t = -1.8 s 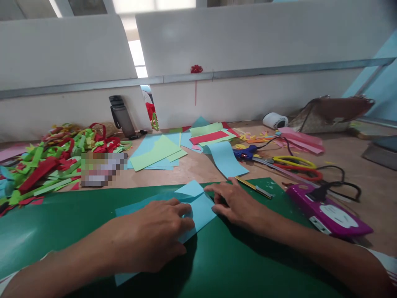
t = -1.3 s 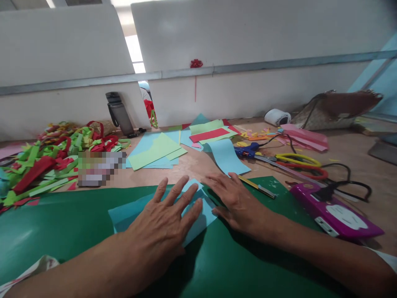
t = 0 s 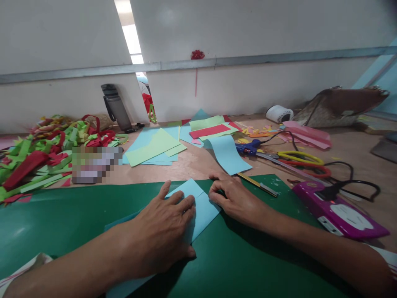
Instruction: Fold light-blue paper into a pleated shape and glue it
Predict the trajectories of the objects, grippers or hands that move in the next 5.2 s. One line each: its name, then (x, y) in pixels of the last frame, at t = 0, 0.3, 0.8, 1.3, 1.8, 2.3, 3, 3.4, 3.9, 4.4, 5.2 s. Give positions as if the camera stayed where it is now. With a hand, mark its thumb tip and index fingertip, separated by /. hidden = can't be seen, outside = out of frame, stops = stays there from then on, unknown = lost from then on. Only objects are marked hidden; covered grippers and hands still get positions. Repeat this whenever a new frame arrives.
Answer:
light-blue folded paper sheet: (171, 226) (171, 227) (171, 227) (171, 228) (170, 228) (171, 228) (170, 228) (166, 239) (167, 234) (162, 249) (163, 241)
left hand: (198, 257)/(198, 215) (197, 256)/(197, 217) (198, 253)/(200, 216) (198, 255)/(201, 215) (198, 256)/(199, 216) (199, 257)/(199, 217) (165, 237)/(164, 215) (168, 237)/(166, 226) unknown
right hand: (213, 194)/(213, 203) (212, 191)/(206, 196) (211, 193)/(205, 194) (210, 198)/(209, 197) (210, 199)/(210, 198) (202, 211)/(195, 203) (196, 213)/(198, 207) (194, 214)/(199, 208) (193, 213)/(200, 208) (193, 206)/(199, 210) (205, 217)/(194, 215)

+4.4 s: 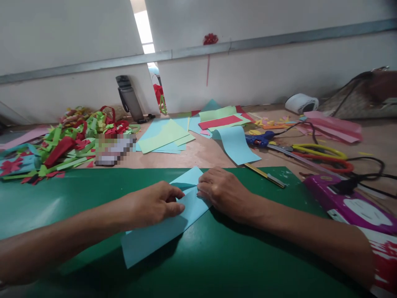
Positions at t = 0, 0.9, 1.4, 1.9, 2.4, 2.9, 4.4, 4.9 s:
light-blue folded paper sheet: (169, 222) (169, 216) (169, 215) stops
left hand: (187, 203)/(183, 208) (186, 210)/(196, 216) (167, 213)/(194, 208) (167, 208)/(189, 194) (165, 209)/(186, 194) (164, 209)/(167, 212) (167, 222)/(176, 214) (168, 214)/(166, 216)
right hand: (198, 191)/(204, 195) (209, 201)/(199, 199) (210, 201)/(200, 200) (208, 200)/(201, 199) (210, 201)/(198, 197) (214, 209)/(201, 205) (210, 235)/(197, 231) (214, 207)/(196, 204)

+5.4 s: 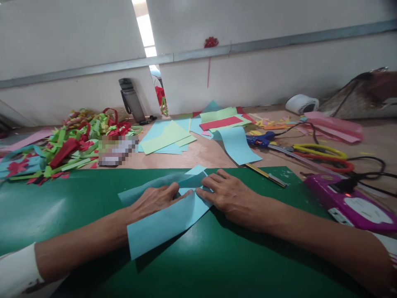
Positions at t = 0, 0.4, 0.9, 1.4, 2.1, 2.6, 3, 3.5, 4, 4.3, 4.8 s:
light-blue folded paper sheet: (169, 211) (169, 209) (168, 216) (168, 220) (168, 207) (167, 201) (170, 198) (180, 213) (183, 229) (188, 229) (188, 232)
left hand: (177, 209)/(186, 197) (177, 202)/(196, 192) (185, 194)/(171, 206) (190, 206)/(180, 211) (185, 219)/(182, 217) unknown
right hand: (213, 197)/(197, 194) (210, 200)/(199, 195) (209, 202)/(199, 197) (210, 202)/(203, 199) (209, 202)/(205, 204) (204, 197)/(194, 195) (203, 198)/(201, 199) (206, 187)/(204, 188) (203, 187)/(202, 189) (205, 182)/(205, 190) (213, 195)/(213, 203)

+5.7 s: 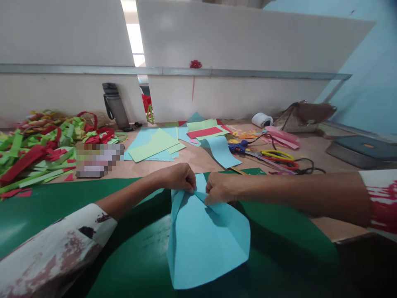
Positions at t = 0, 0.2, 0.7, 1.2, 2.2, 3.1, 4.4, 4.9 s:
light-blue folded paper sheet: (203, 233) (202, 228) (198, 224) (194, 227) (194, 227) (205, 234) stops
left hand: (190, 192)/(194, 192) (193, 192)/(194, 191) (194, 193)/(193, 189) (195, 193)/(192, 186) (195, 191)/(193, 183) (184, 182)/(189, 180) (183, 192)/(180, 194) (183, 191)/(181, 195)
right hand: (211, 206)/(212, 205) (213, 207)/(215, 202) (212, 210)/(213, 197) (194, 199)/(208, 194) (197, 203)/(209, 194) unknown

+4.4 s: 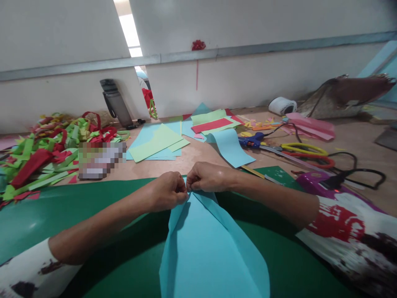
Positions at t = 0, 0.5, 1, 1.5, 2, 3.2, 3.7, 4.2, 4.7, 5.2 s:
left hand: (183, 198)/(179, 201) (183, 197)/(180, 201) (186, 191)/(180, 200) (182, 200)/(175, 205) (178, 199)/(174, 208) (120, 150)/(117, 144) (109, 149)/(115, 137) (172, 183)/(176, 180) (173, 204)/(183, 205) (174, 205)/(175, 210)
right hand: (197, 189)/(192, 196) (197, 190)/(193, 197) (196, 196)/(188, 197) (191, 200)/(187, 200) (191, 197)/(188, 200) (189, 198)/(188, 198) (189, 197)/(188, 198) (188, 197)/(186, 198) (187, 196)/(187, 197) (188, 193)/(187, 194)

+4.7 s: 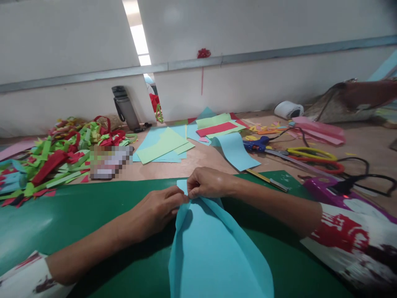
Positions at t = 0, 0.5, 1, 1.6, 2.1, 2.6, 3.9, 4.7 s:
light-blue folded paper sheet: (213, 247) (213, 246) (217, 242) (218, 240) (215, 242) (215, 245) (219, 242) (216, 245)
left hand: (179, 205)/(188, 206) (180, 205)/(181, 211) (182, 201)/(186, 211) (182, 204)/(189, 208) (182, 200)/(189, 206) (186, 200)/(192, 206) (188, 204)/(194, 203) (188, 205)/(194, 204)
right hand: (192, 197)/(192, 198) (193, 195)/(193, 196) (197, 190)/(195, 191) (199, 188)/(198, 188) (196, 189)/(200, 188) (191, 189)/(200, 188) (196, 191)/(199, 188) (195, 198)/(198, 190)

